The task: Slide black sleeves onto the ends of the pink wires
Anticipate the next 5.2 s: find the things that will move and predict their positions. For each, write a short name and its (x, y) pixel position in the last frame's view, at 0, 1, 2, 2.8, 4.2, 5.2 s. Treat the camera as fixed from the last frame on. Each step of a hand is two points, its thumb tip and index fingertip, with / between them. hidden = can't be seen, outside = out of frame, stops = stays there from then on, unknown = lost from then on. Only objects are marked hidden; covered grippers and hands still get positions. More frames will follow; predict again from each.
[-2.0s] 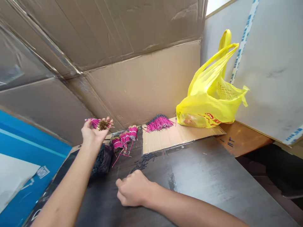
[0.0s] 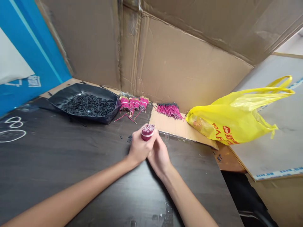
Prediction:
bundle of pink wires: (147, 134) (132, 120) (135, 122) (148, 130) (154, 134) (164, 147)
white rubber band: (147, 134) (131, 114) (135, 115) (150, 124) (155, 129) (183, 122)
left hand: (156, 132)/(152, 139) (145, 118)/(138, 125) (149, 117)/(142, 125) (161, 128)/(152, 138) (163, 139)/(158, 138) (168, 158)/(167, 152)
right hand: (155, 130)/(145, 130) (135, 144)/(134, 150) (142, 142)/(139, 147) (155, 134)/(155, 143) (158, 135)/(158, 135) (182, 127)/(186, 125)

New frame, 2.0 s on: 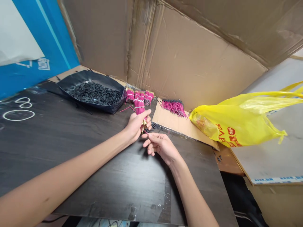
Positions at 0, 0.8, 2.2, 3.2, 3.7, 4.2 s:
bundle of pink wires: (141, 113) (153, 123) (157, 128) (167, 142) hidden hidden
white rubber band: (140, 107) (154, 118) (158, 124) (187, 120) (78, 112) (16, 124)
left hand: (155, 110)/(147, 118) (167, 122)/(156, 132) (166, 134)/(161, 132) (170, 153)/(169, 146) unknown
right hand: (146, 134)/(142, 139) (159, 128)/(158, 136) (162, 129)/(162, 130) (186, 124)/(190, 122) (46, 109)/(49, 110) (154, 120)/(155, 118)

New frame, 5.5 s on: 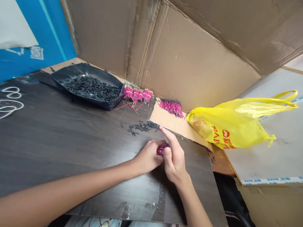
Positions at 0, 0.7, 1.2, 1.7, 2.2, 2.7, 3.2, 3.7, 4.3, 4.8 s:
bundle of pink wires: (162, 149) (161, 148) (160, 145) (158, 144) (152, 138) (156, 139) (156, 141) (153, 142) (153, 149) (153, 150)
left hand: (167, 155)/(166, 156) (168, 151)/(173, 148) (168, 149)/(171, 149) (171, 150)/(165, 151) (164, 126)/(163, 132) (169, 133)/(171, 137) (170, 135)/(170, 143) (162, 126)/(158, 133) (150, 152)/(157, 142) (141, 149)/(155, 138)
right hand: (164, 150)/(161, 130) (157, 151)/(159, 130) (158, 149)/(157, 130) (156, 149)/(160, 129) (148, 147)/(154, 130) (151, 145)/(155, 132) (152, 145)/(152, 137) (151, 151)/(150, 142) (152, 152)/(151, 148) (151, 154)/(151, 147)

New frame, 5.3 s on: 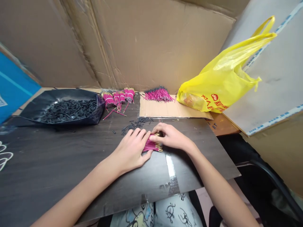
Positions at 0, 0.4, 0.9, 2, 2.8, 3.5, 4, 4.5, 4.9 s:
left hand: (151, 149)/(151, 134) (158, 151)/(154, 133) (153, 136)/(152, 138) (147, 130)/(148, 131) (142, 128)/(145, 130) (144, 129)/(144, 133) (143, 130)/(144, 133) (143, 130)/(143, 135) (142, 130)/(143, 135)
right hand: (149, 139)/(152, 137) (156, 123)/(158, 130) (153, 118)/(149, 117) (151, 120)/(152, 120) (153, 121)/(150, 120) (153, 124)/(148, 122) (153, 127)/(147, 124) (154, 129)/(145, 123) (156, 130)/(145, 123)

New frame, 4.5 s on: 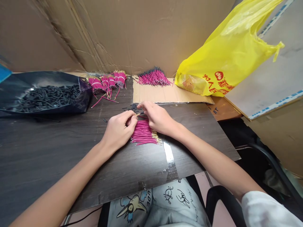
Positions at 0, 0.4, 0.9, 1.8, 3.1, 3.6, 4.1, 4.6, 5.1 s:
left hand: (136, 117)/(137, 123) (135, 117)/(136, 123) (136, 120)/(135, 125) (135, 119)/(134, 124) (137, 117)/(137, 120) (136, 117)/(137, 118) stops
right hand: (149, 116)/(138, 110) (151, 117)/(138, 110) (148, 118)/(137, 112) (144, 115)/(137, 112) (141, 115)/(141, 109) (142, 113)/(139, 110) (141, 113)/(139, 109) (139, 115)/(140, 113) (139, 116)/(138, 114)

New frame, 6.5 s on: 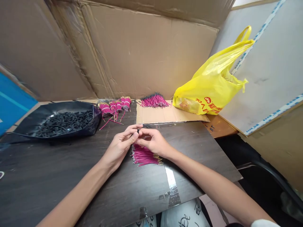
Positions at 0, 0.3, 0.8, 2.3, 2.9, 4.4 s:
single pink wire: (138, 132) (137, 131) (160, 105) hidden hidden hidden
small black sleeve: (138, 131) (137, 128) (160, 100) hidden hidden hidden
left hand: (140, 133)/(142, 135) (138, 131)/(143, 128) (140, 138)/(145, 138) (147, 141)/(147, 144) (149, 144)/(150, 145) (146, 136)/(145, 139)
right hand: (132, 144)/(136, 141) (135, 139)/(135, 139) (162, 107)/(161, 106) (152, 129)/(148, 126) (155, 126)/(151, 126) (157, 127)/(157, 127)

